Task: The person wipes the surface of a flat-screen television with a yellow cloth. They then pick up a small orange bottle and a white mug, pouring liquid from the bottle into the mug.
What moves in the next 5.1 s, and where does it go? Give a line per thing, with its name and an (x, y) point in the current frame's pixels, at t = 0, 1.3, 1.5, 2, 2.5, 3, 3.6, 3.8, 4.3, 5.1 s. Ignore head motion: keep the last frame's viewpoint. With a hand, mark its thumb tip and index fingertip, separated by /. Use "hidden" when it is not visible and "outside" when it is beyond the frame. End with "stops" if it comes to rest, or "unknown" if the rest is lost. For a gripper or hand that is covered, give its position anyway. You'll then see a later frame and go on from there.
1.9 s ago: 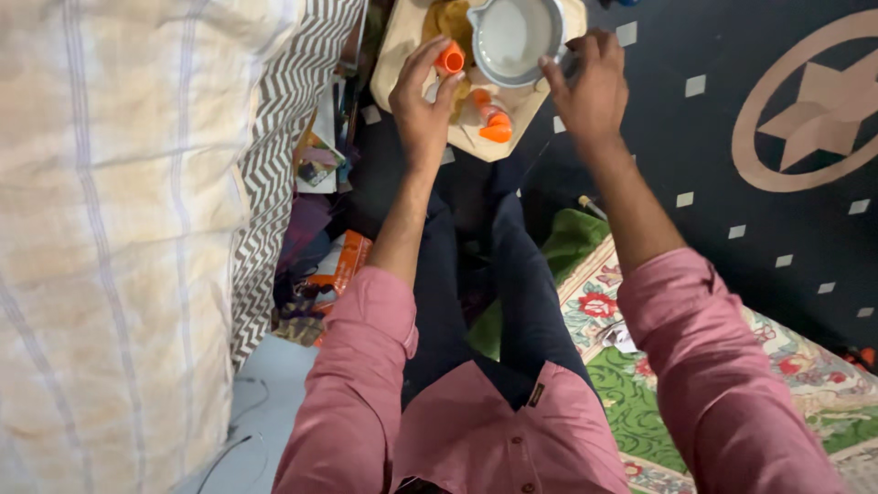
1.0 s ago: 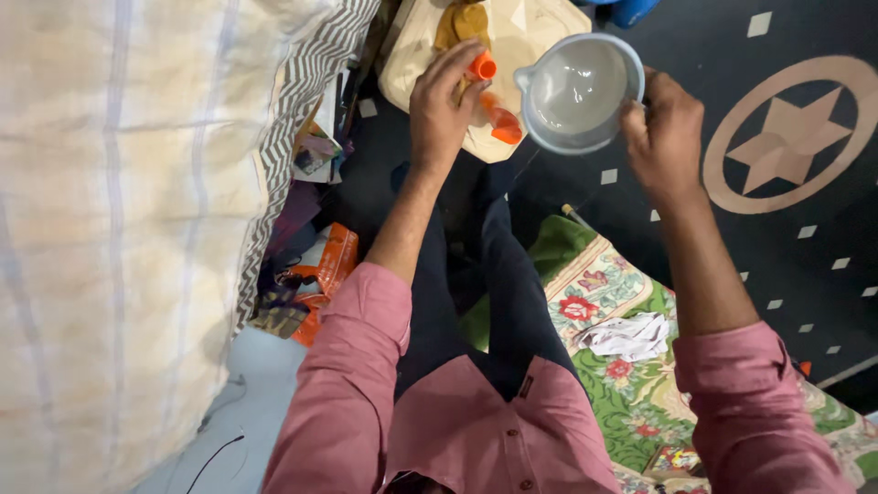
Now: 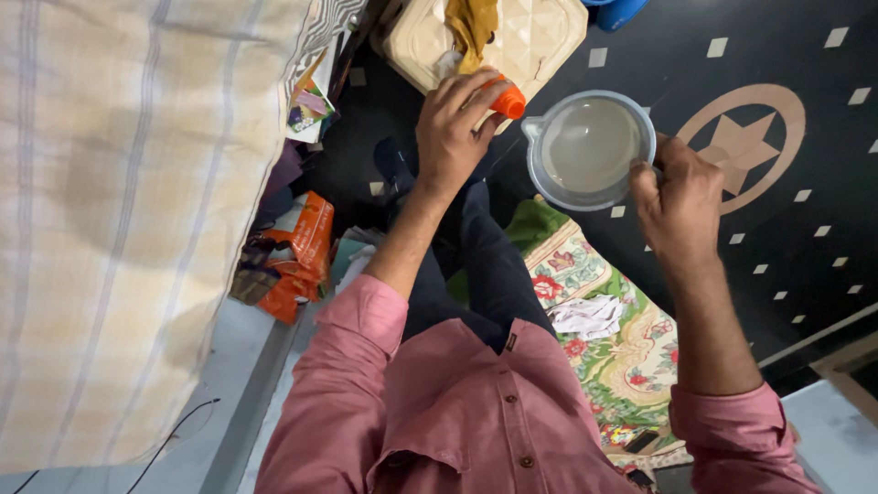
small orange bottle: (505, 100) (509, 107) (510, 105) (507, 96) (523, 95) (542, 95) (535, 84) (525, 84) (491, 127) (458, 292)
white plastic mug with spout: (590, 150) (590, 153) (588, 150) (580, 143) (597, 149) (619, 153) (606, 144) (591, 153) (587, 214) (562, 353)
left hand: (501, 116)/(505, 83) (505, 122)/(510, 90) (506, 121)/(512, 88) (505, 110)/(505, 74) (515, 112)/(527, 74) (534, 113)/(549, 75) (528, 104)/(540, 60) (516, 103)/(527, 59) (488, 149)/(492, 108) (467, 299)/(460, 280)
right hand: (645, 161)/(647, 148) (642, 164)/(649, 165) (639, 162)/(650, 158) (627, 158)/(636, 151) (635, 166)/(648, 165) (652, 172)/(667, 172) (644, 162)/(654, 151) (634, 173)/(642, 155) (643, 237)/(653, 221) (627, 384)/(636, 359)

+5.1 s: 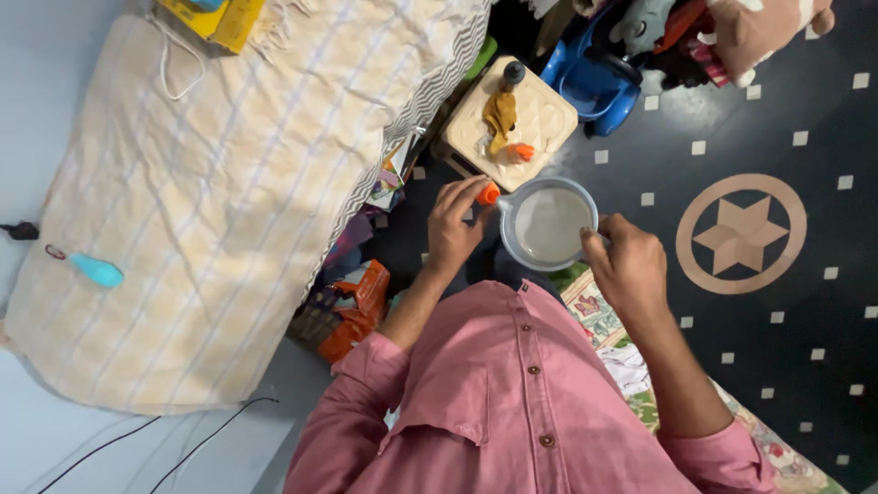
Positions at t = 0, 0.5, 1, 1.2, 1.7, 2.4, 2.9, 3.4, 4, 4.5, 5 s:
white plastic mug with spout: (549, 222) (532, 219) (531, 221) (532, 223) (537, 224) (539, 219) stops
right hand: (587, 229)/(596, 226) (568, 226)/(582, 229) (567, 228)/(581, 229) (566, 227)/(579, 227) (569, 228)/(587, 233) (572, 223)/(588, 226) (575, 223)/(590, 230) stops

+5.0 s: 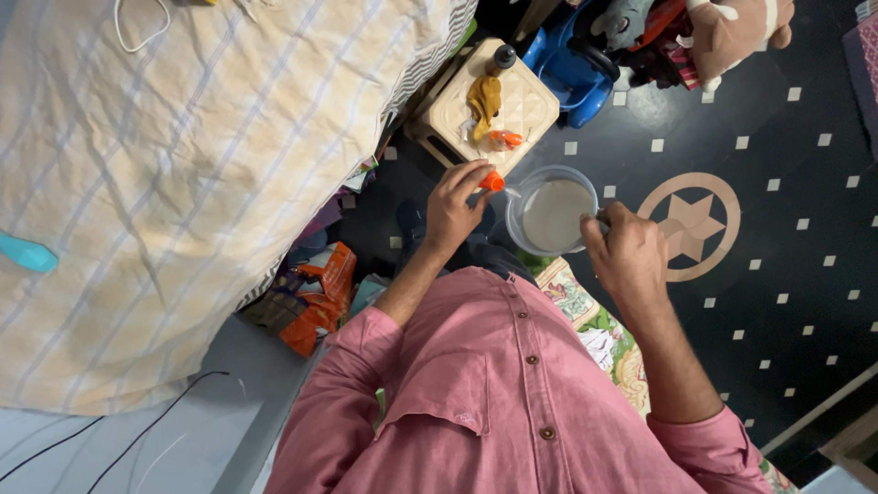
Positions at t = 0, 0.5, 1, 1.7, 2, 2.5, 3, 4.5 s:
small orange bottle: (491, 181) (487, 175) (485, 170) (491, 143) (489, 137) (483, 139) (490, 140) (482, 137)
white plastic mug with spout: (551, 210) (553, 196) (579, 152) (543, 124) (542, 122) (537, 124) (537, 116) (537, 116)
clear soap bottle with orange pump: (503, 139) (503, 139) (503, 139) (503, 139) (503, 139) (503, 139) (503, 139) (530, 164)
left hand: (492, 192)/(492, 166) (490, 185)/(488, 160) (490, 180)/(485, 153) (492, 152)/(490, 130) (492, 146)/(489, 126) (487, 148)/(483, 127) (492, 151)/(487, 127) (485, 147)/(482, 125)
right hand: (589, 215)/(601, 225) (591, 205)/(597, 217) (608, 168)/(604, 176) (559, 143)/(557, 146) (558, 139)/(557, 145) (551, 142)/(550, 146) (550, 133)/(562, 132) (568, 141)/(565, 143)

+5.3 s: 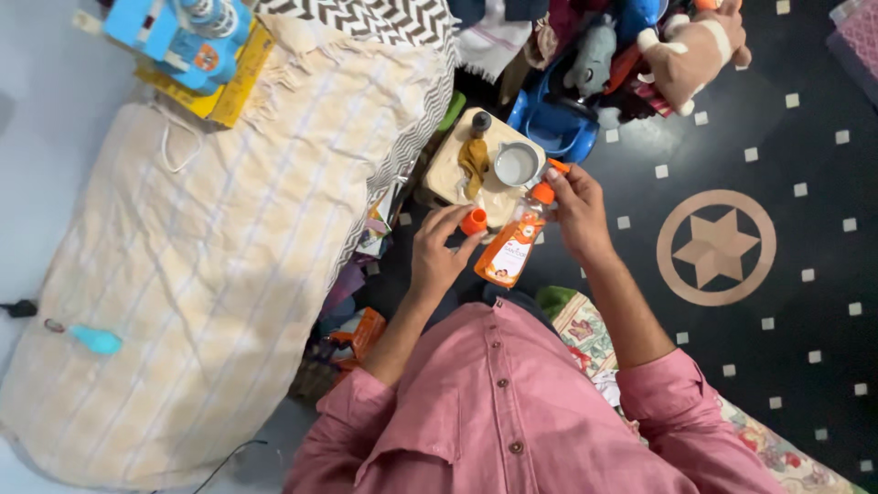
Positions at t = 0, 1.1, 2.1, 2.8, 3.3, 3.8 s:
small orange bottle: (473, 222) (481, 216) (480, 197) (484, 197) (482, 195) (489, 198)
clear soap bottle with orange pump: (517, 237) (524, 232) (501, 198) stops
left hand: (482, 230)/(470, 205) (489, 229)/(476, 199) (484, 203)/(479, 188) stops
right hand: (553, 171)/(540, 171) (535, 193)/(537, 184) (507, 204)/(510, 193) (501, 207)/(504, 195) (500, 197)/(503, 190) (506, 201)/(505, 196)

